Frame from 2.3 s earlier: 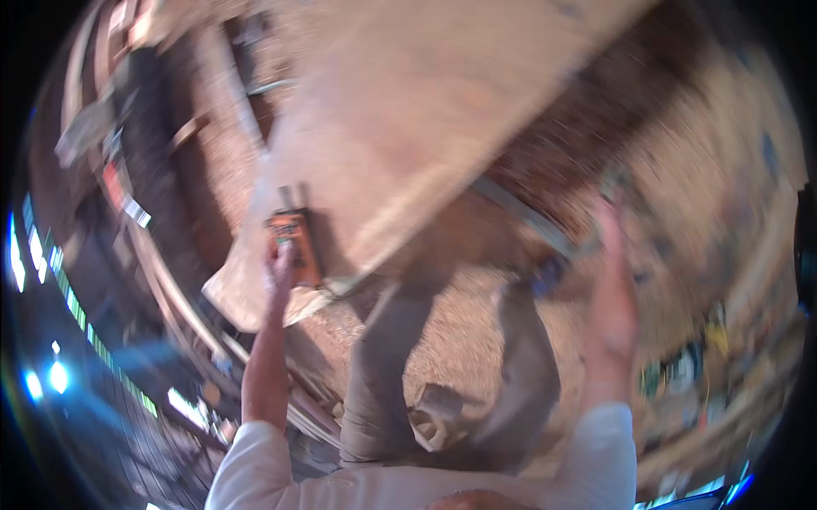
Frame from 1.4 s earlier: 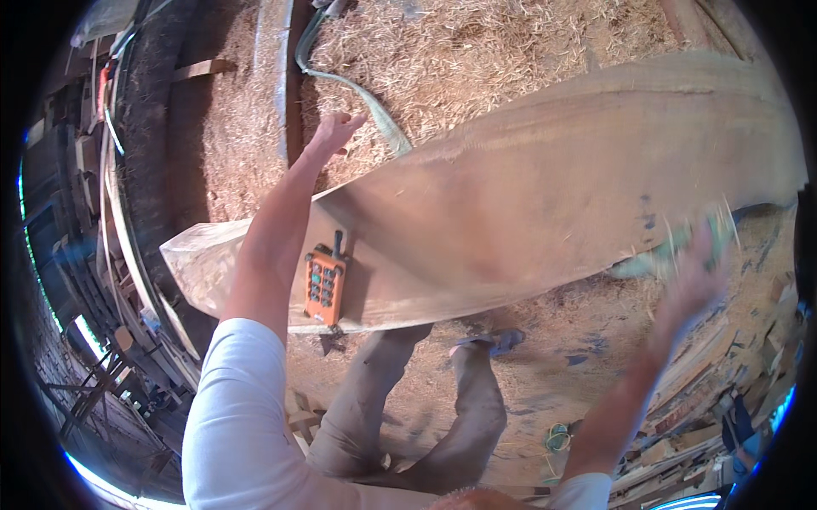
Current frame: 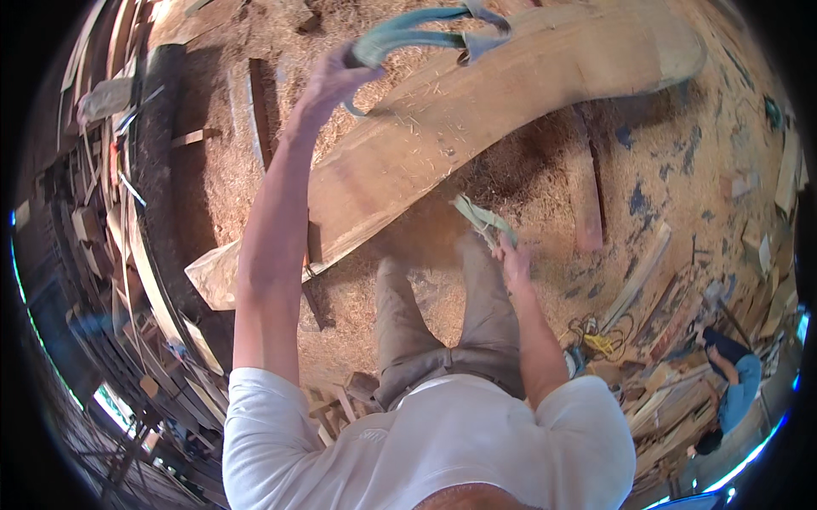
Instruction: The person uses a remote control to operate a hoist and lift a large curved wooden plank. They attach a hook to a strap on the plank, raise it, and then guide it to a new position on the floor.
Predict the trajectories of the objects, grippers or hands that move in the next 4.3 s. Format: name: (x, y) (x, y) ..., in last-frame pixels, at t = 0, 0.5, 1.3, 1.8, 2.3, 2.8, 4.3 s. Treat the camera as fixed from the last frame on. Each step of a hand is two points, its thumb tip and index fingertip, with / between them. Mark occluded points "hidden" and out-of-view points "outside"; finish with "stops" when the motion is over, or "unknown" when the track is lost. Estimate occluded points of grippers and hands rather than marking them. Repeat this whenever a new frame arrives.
orange remote control: (308, 249) (308, 249) (308, 249) (305, 235) (299, 245) (262, 305) hidden
green lifting strap: (402, 32) (502, 238) (484, 126) (399, 186) (389, 184) (382, 199) hidden
left hand: (386, 68)/(378, 48) (389, 112)/(381, 90) (458, 158)/(445, 116) (335, 237)/(300, 236) (318, 239)/(306, 231) (292, 286)/(287, 249) (293, 223)/(304, 206)
right hand: (504, 229)/(497, 235) (556, 283)/(549, 286) (528, 118)/(526, 105) (454, 265)/(447, 238) (455, 261)/(450, 249) (435, 240)/(431, 236) unknown

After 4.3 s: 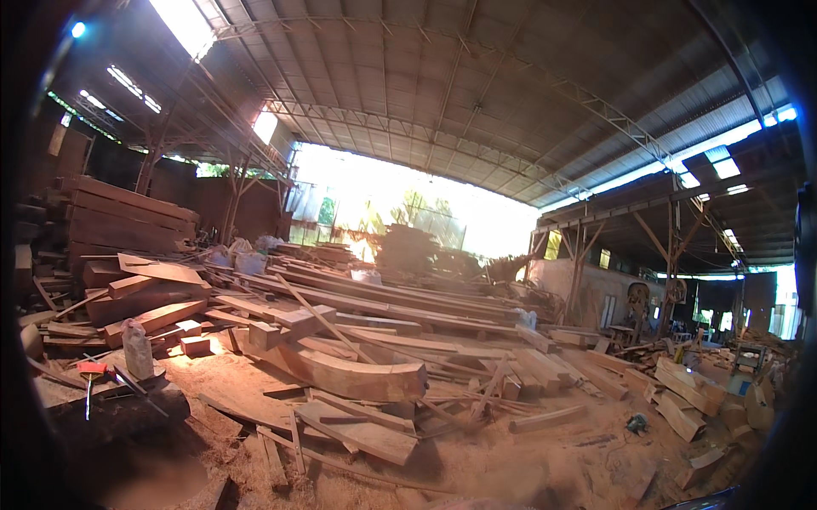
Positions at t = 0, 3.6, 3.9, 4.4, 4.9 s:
dark hoist hook block: hidden hidden hidden (432, 362) (368, 374)

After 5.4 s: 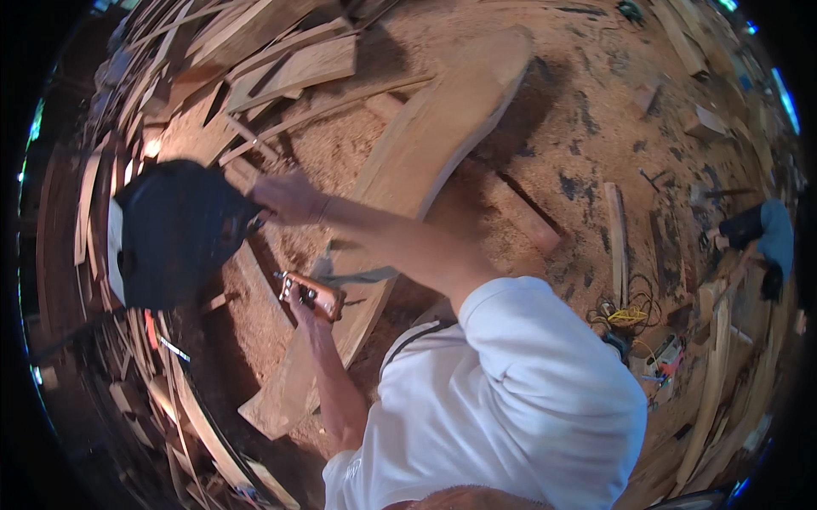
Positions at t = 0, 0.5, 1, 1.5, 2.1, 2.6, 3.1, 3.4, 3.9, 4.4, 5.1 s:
orange remote control: (311, 296) (313, 294) (320, 296) (324, 309) (326, 308) (341, 321) (354, 331) (344, 323) (339, 316) (341, 323) (353, 353)
green lifting strap: (357, 275) (365, 273) (367, 272) (368, 273) (370, 274) (380, 282) (387, 299) (377, 284) (358, 264) (339, 245) (359, 237)
dark hoist hook block: (181, 233) (235, 234) (273, 259) (271, 278) (280, 265) (299, 281) (320, 290) (319, 276) (294, 249) (312, 235) (290, 236)
left hand: (292, 288)/(296, 280) (293, 283)/(296, 278) (293, 287)/(298, 283) (296, 304)/(308, 291) (303, 303)/(311, 294) (312, 318)/(323, 306) (323, 331)/(339, 315) (318, 328)/(335, 310) (322, 315)/(331, 304) (310, 326)/(335, 305) (355, 361)/(344, 346)
right hand: (249, 219)/(253, 200) (298, 230)/(288, 213) (322, 251)/(310, 233) (316, 264)/(306, 250) (327, 261)/(319, 249) (344, 282)/(340, 270) (353, 303)/(339, 291) (345, 302)/(339, 289) (335, 284)/(333, 276) (356, 280)/(349, 275) (333, 275)/(336, 268)

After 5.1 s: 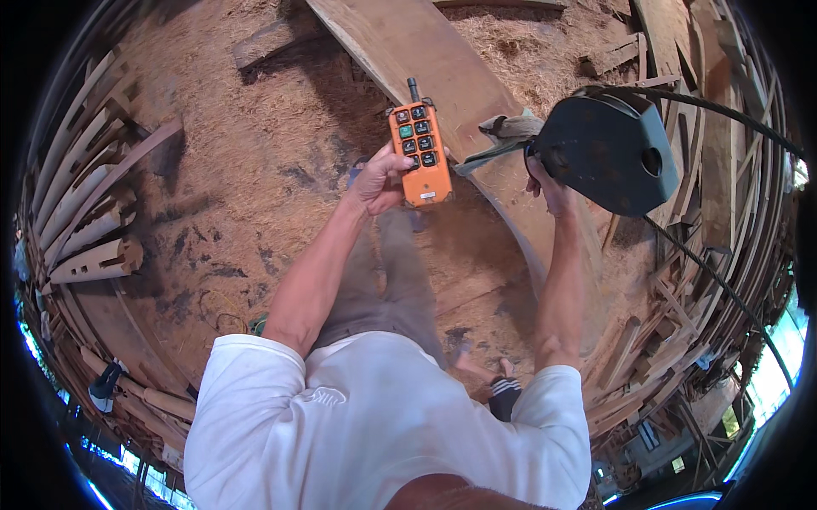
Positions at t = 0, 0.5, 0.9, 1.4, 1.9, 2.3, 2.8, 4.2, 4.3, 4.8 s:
orange remote control: (420, 153) (335, 182) (367, 214) (564, 197) (556, 191) (551, 194) (525, 203) (442, 103) stops
green lifting strap: (495, 140) (495, 140) (495, 140) (495, 140) (495, 140) (495, 140) (495, 140) (531, 166) (529, 164) (516, 150)
dark hoist hook block: (604, 150) (622, 197) (611, 233) (628, 248) (639, 220) (633, 209) (626, 197) (636, 256) (635, 253) (640, 232)
left hand: (413, 163)/(428, 132) (331, 195)/(334, 167) (366, 227)/(369, 197) (554, 201)/(565, 183) (550, 196)/(559, 171) (547, 203)/(556, 175) (520, 214)/(529, 179) (574, 198)/(577, 188) (573, 194)/(578, 184) (561, 203)/(580, 175)
right hand: (528, 160)/(530, 162) (566, 181)/(564, 182) (563, 202)/(570, 201) (566, 219)/(573, 212) (578, 206)/(586, 197) (564, 204)/(571, 190) (551, 200)/(565, 186) (566, 214)/(589, 215) (565, 211)/(590, 211) (568, 203)/(589, 203)

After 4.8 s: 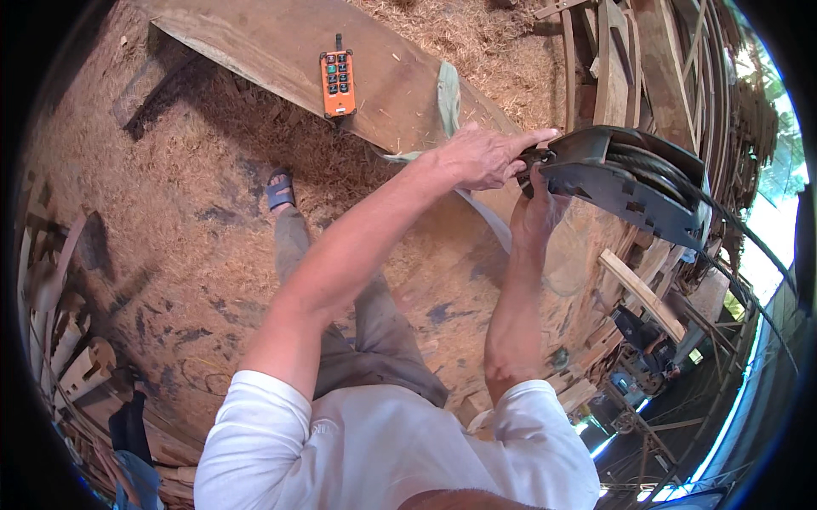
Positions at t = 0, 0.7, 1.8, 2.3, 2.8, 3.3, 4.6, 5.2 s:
orange remote control: (337, 83) (333, 91) (133, 337) (172, 342) (133, 310) (154, 273) (146, 250) (165, 224)
green lifting strap: (449, 115) (464, 128) stops
dark hoist hook block: (625, 182) (643, 202) (546, 103) (550, 111) (546, 114) (497, 104) (554, 123) (576, 152)
left hand: (523, 169)/(538, 128) (357, 101)/(336, 91) (80, 404)/(67, 292) (116, 390)/(110, 294) (81, 338)/(91, 259) (166, 305)/(143, 224) (158, 304)/(154, 234) (160, 276)/(165, 194)
right hand: (532, 166)/(555, 158) (539, 163)/(545, 159) (499, 136)/(519, 120) (499, 141)/(510, 128) (491, 143)/(504, 134) (471, 142)/(473, 123) (523, 161)/(536, 153) (531, 183)/(534, 181)

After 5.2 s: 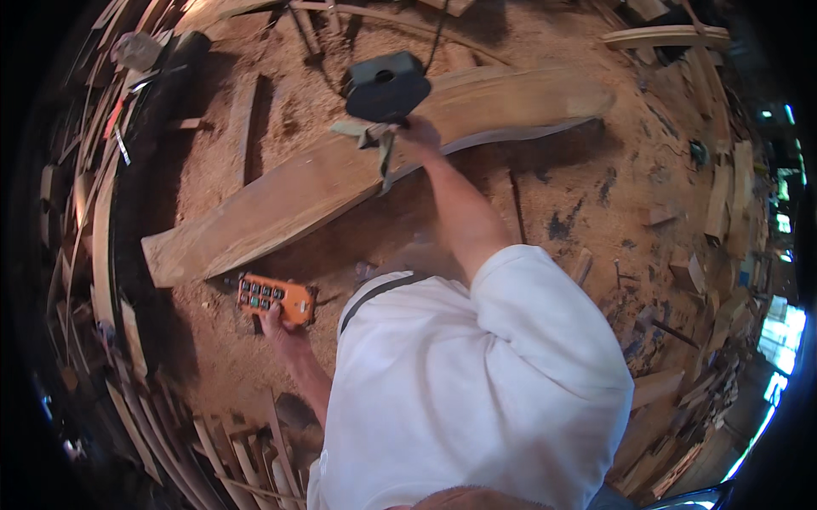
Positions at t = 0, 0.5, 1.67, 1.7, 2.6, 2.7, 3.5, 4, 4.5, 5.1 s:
orange remote control: (277, 300) (280, 293) (267, 288) (266, 282) (271, 307) (271, 307) (279, 297) (322, 319) (339, 320) (410, 296)
dark hoist hook block: (387, 88) (352, 116) (316, 152) (311, 148) (316, 80) (320, 77) (306, 67) stops
left hand: (278, 305)/(267, 288) (285, 302)/(269, 282) (256, 295)/(255, 279) (252, 289)/(254, 273) (241, 296)/(251, 289) (241, 297)/(251, 291) (256, 282)/(267, 277) (300, 300)/(308, 297) (323, 297)/(331, 295) (412, 270)/(412, 271)
right hand: (394, 128)/(402, 121) (390, 137)/(398, 129) (381, 147)/(391, 135) (380, 146)/(389, 134) (370, 129)/(378, 122) (375, 121)/(383, 117) (410, 191)/(413, 192) (439, 264)/(441, 261) (459, 274)/(460, 273) (490, 294)/(490, 292)

